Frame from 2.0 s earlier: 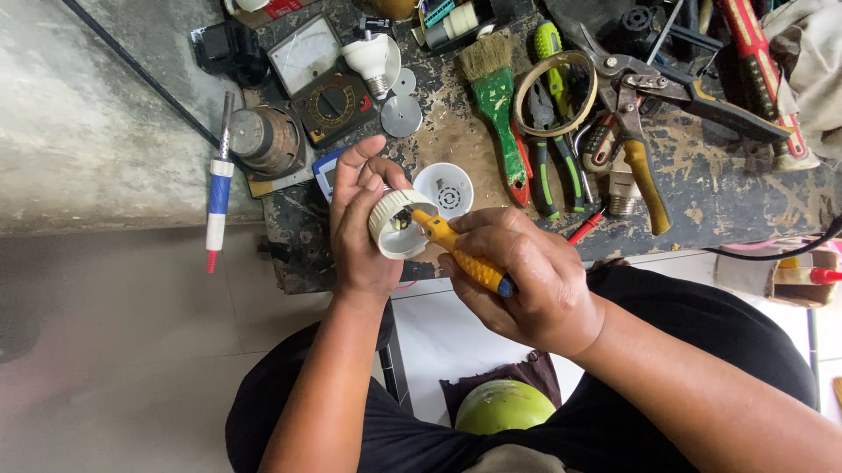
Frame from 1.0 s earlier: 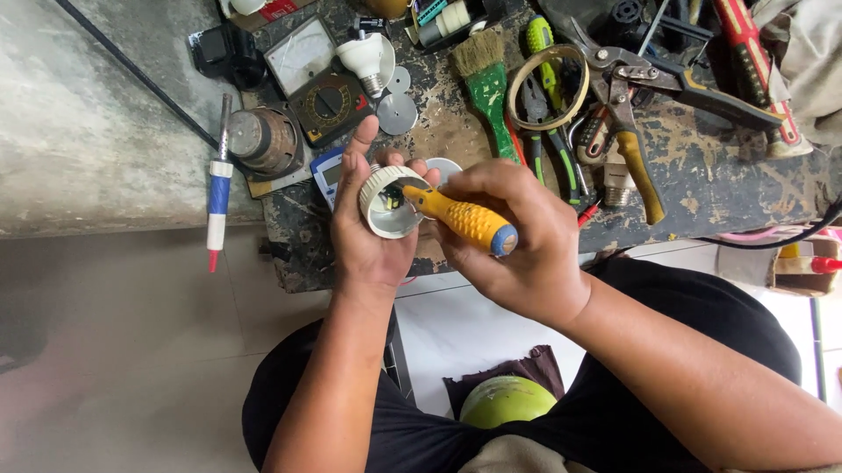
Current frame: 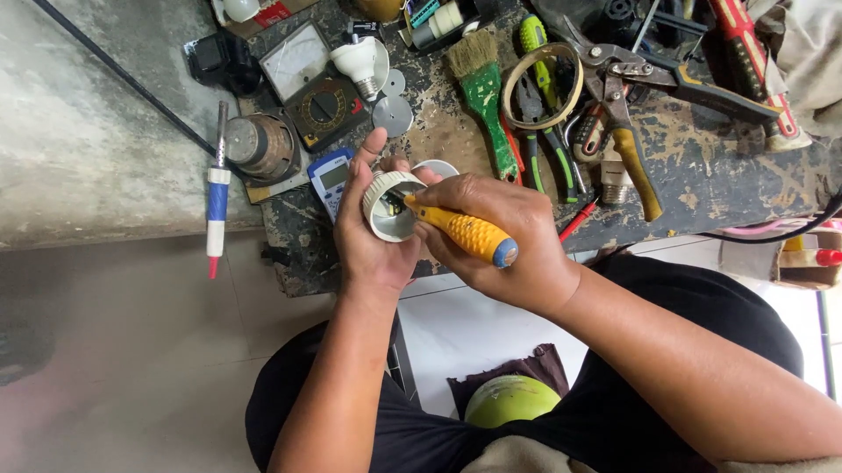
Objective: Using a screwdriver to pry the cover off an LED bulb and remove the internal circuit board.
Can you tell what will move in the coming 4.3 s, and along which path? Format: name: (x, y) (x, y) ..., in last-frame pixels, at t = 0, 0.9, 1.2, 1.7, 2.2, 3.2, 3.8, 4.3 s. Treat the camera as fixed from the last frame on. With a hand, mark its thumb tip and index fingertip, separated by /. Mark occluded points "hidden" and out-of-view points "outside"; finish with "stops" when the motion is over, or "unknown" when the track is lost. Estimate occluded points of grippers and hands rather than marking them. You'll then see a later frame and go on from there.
yellow screwdriver with blue cap: (463, 230) (459, 231) (459, 238) (456, 238) (460, 239) (453, 249) (448, 249) (457, 249)
right hand: (419, 229)/(420, 206) (419, 228)/(417, 207) (422, 239)/(416, 214) (419, 240)/(414, 217) (421, 242)/(416, 213) (412, 248)/(408, 224) stops

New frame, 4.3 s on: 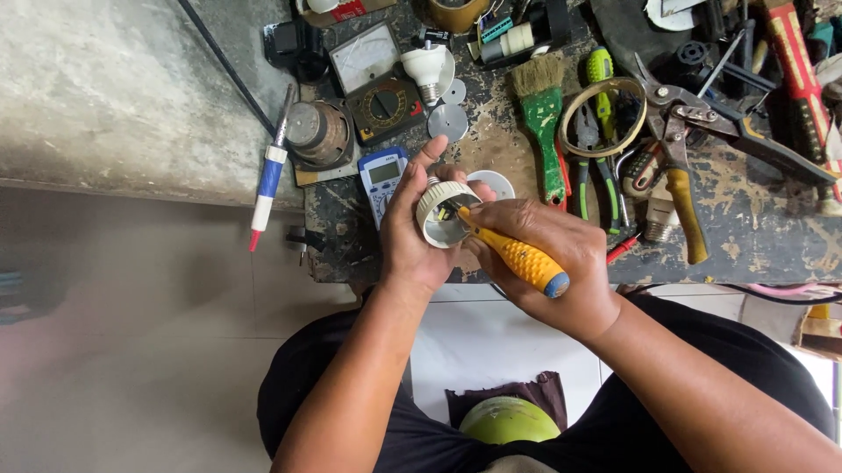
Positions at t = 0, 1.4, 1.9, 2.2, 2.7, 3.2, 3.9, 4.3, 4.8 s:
white LED bulb housing: (447, 212) (448, 215) (447, 213) (446, 214) (444, 211) (444, 209) (444, 201) (444, 203) (461, 184)
yellow screwdriver with blue cap: (516, 255) (516, 255) (513, 257) (508, 259) (499, 266) (487, 276) (481, 267) (499, 250) (542, 229)
left hand: (419, 169)/(443, 140) (421, 169)/(445, 142) (419, 170)/(443, 143) (419, 170)/(443, 145) (414, 174)/(440, 151) (411, 169)/(435, 167) (416, 158)/(436, 161) (416, 165)/(441, 168) (423, 166)/(439, 130)
right hand: (477, 243)/(473, 222) (479, 246)/(474, 223) (476, 248)/(473, 227) (469, 251)/(469, 226) (463, 255)/(453, 232) (451, 253)/(441, 235) (442, 244)/(437, 229) (458, 235)/(458, 215) (490, 219)/(498, 193)

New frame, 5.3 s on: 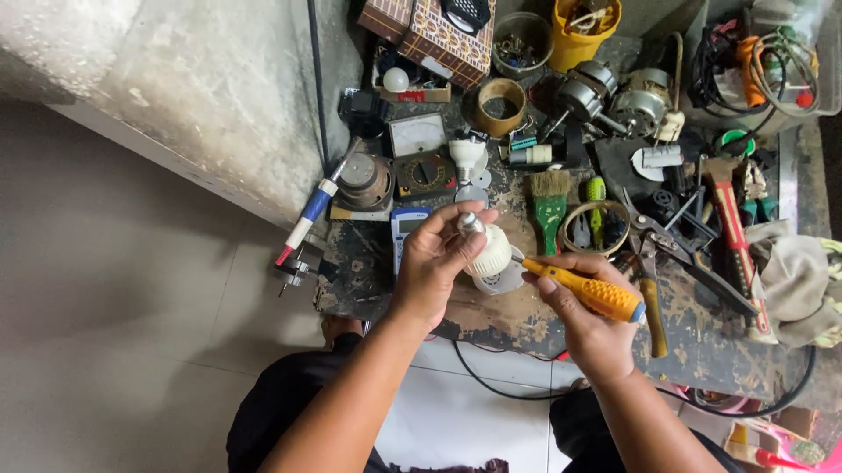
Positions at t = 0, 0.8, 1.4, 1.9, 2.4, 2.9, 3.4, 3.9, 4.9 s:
white LED bulb housing: (484, 247) (462, 236) (462, 240) (465, 245) (471, 249) (470, 249) (470, 248) (471, 251) (481, 270)
yellow screwdriver with blue cap: (584, 289) (581, 296) (573, 296) (548, 296) (530, 296) (530, 293) (532, 294) (537, 296) (566, 320)
left hand: (488, 240)/(483, 203) (442, 209)/(454, 211) (446, 212)/(457, 215) (454, 221)/(460, 222) (460, 224)/(477, 216) (458, 226)/(475, 218) (459, 225)/(477, 217) (458, 227)/(477, 221) (461, 242)/(478, 236)
right hand: (538, 281)/(549, 262) (539, 292)/(546, 273) (523, 287)/(539, 265) (510, 284)/(528, 269) (498, 279)/(504, 263) (499, 281)/(502, 262) (500, 284)/(505, 264) (505, 283)/(506, 267) (532, 310)/(536, 288)

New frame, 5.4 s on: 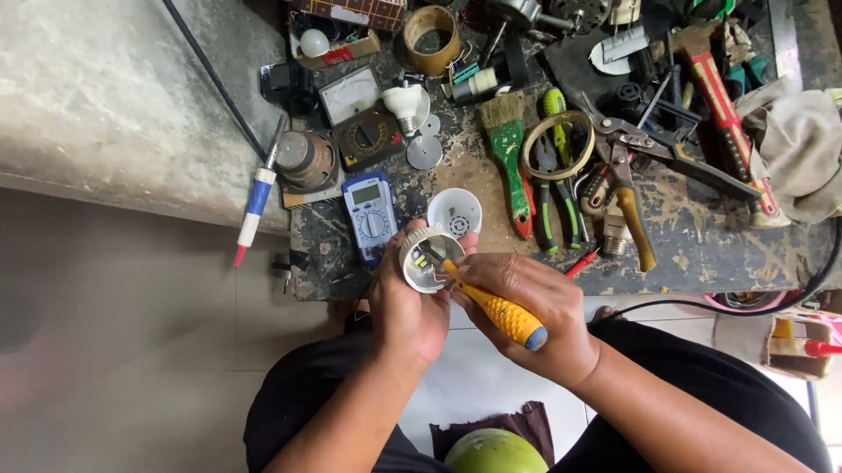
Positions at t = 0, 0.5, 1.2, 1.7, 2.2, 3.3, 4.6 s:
white LED bulb housing: (430, 259) (431, 259) (433, 259) (433, 259) (436, 240) (430, 223) (432, 227)
yellow screwdriver with blue cap: (497, 309) (496, 313) (490, 322) (488, 325) (484, 311) (483, 294) (482, 297)
left hand: (403, 234)/(421, 225) (404, 238)/(423, 225) (415, 232)/(432, 218) (414, 232)/(427, 226) (410, 223)/(424, 206) (407, 205)/(425, 190) (400, 207)/(425, 189)
right hand: (460, 300)/(458, 282) (460, 306)/(456, 284) (454, 318)/(453, 288) (455, 317)/(452, 287) (446, 292)/(435, 273) (444, 278)/(437, 259) (444, 280)/(435, 260)

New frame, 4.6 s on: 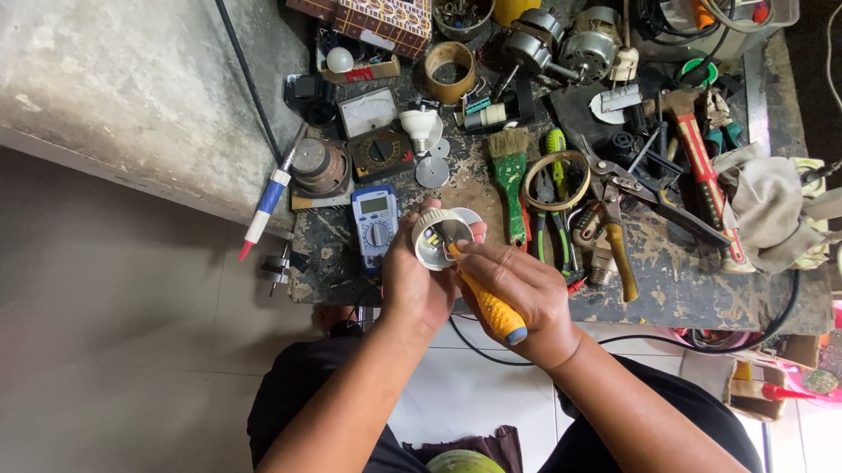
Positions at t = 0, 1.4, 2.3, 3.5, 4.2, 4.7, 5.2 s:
white LED bulb housing: (442, 238) (437, 235) (437, 237) (435, 234) (439, 219) (411, 201) (436, 233)
yellow screwdriver with blue cap: (491, 302) (487, 285) (487, 297) (484, 295) (489, 275) (594, 199) (566, 178)
left hand: (415, 217)/(440, 202) (412, 214)/(434, 197) (414, 216)/(436, 199) (412, 213)/(436, 195) (413, 201)/(431, 184) (373, 178)/(386, 162) (456, 212)/(450, 185)
right hand: (455, 285)/(453, 264) (459, 276)/(456, 253) (452, 282)/(451, 261) (450, 276)/(448, 258) (452, 257)/(451, 239) (546, 183)/(566, 170) (581, 190)/(565, 159)

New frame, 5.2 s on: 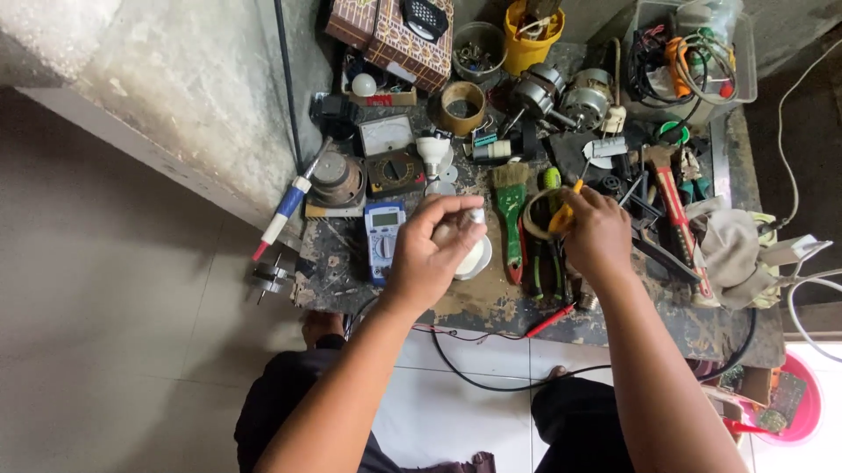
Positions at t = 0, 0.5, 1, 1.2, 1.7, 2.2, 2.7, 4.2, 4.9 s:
white LED bulb housing: (464, 246) (463, 240) (464, 243) (469, 241) (462, 231) (448, 219) (434, 207) (458, 210) (470, 219)
tiny metal contact pin: hidden hidden hidden (487, 232) (493, 215) (488, 192) hidden hidden hidden
left hand: (486, 228)/(480, 205) (484, 237)/(485, 214) (480, 245)/(482, 221) (476, 243)/(484, 223) (469, 232)/(473, 216) (451, 218)/(450, 205) (441, 206)/(435, 200) (429, 199)/(442, 185) (447, 196)/(457, 196)
right hand: (578, 224)/(566, 195) (489, 237)/(486, 224) (484, 233)/(482, 227) (484, 224)/(484, 228) (485, 218)/(492, 211) (490, 179)/(495, 175) (502, 54)/(502, 40) (465, 238)/(480, 219) (461, 229)/(470, 219)

